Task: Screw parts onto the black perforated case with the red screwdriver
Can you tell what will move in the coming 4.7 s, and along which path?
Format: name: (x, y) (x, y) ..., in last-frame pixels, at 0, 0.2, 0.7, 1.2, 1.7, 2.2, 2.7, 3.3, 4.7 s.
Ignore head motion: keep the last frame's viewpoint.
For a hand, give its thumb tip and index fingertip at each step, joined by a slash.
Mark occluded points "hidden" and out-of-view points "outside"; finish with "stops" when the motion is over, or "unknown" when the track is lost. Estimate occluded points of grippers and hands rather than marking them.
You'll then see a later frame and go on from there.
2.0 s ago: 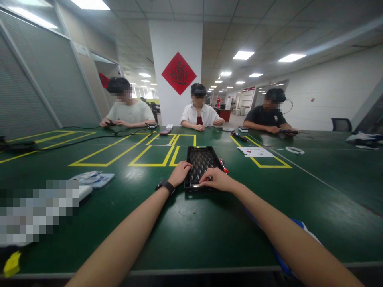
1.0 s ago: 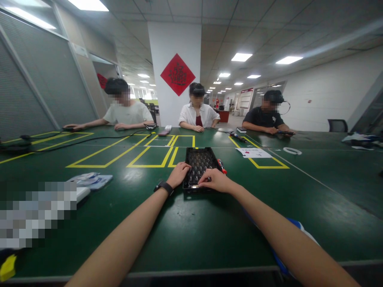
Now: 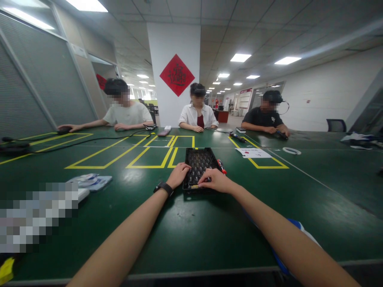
red and black screwdriver: (221, 167) (221, 167) (221, 167) (221, 167) (221, 167) (221, 167) (235, 158) (224, 160) (223, 160)
right hand: (200, 187)/(199, 185) (200, 187)/(199, 185) (200, 187)/(199, 185) (200, 187)/(199, 185) (200, 185)/(200, 185) (223, 168)/(226, 170) (232, 154)/(230, 160) (220, 160)/(219, 165) (218, 159)/(217, 166)

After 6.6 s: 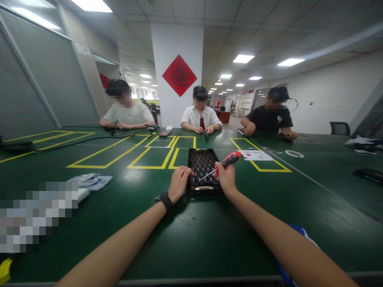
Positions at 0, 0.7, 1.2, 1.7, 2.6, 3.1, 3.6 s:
red and black screwdriver: (220, 166) (219, 166) (220, 167) (221, 166) (218, 161) stops
left hand: (189, 170)/(195, 176) (188, 168)/(194, 183) (190, 169)/(195, 185) (188, 168)/(195, 182) (202, 180)/(199, 178) (201, 178)/(202, 176) (203, 180)/(202, 180)

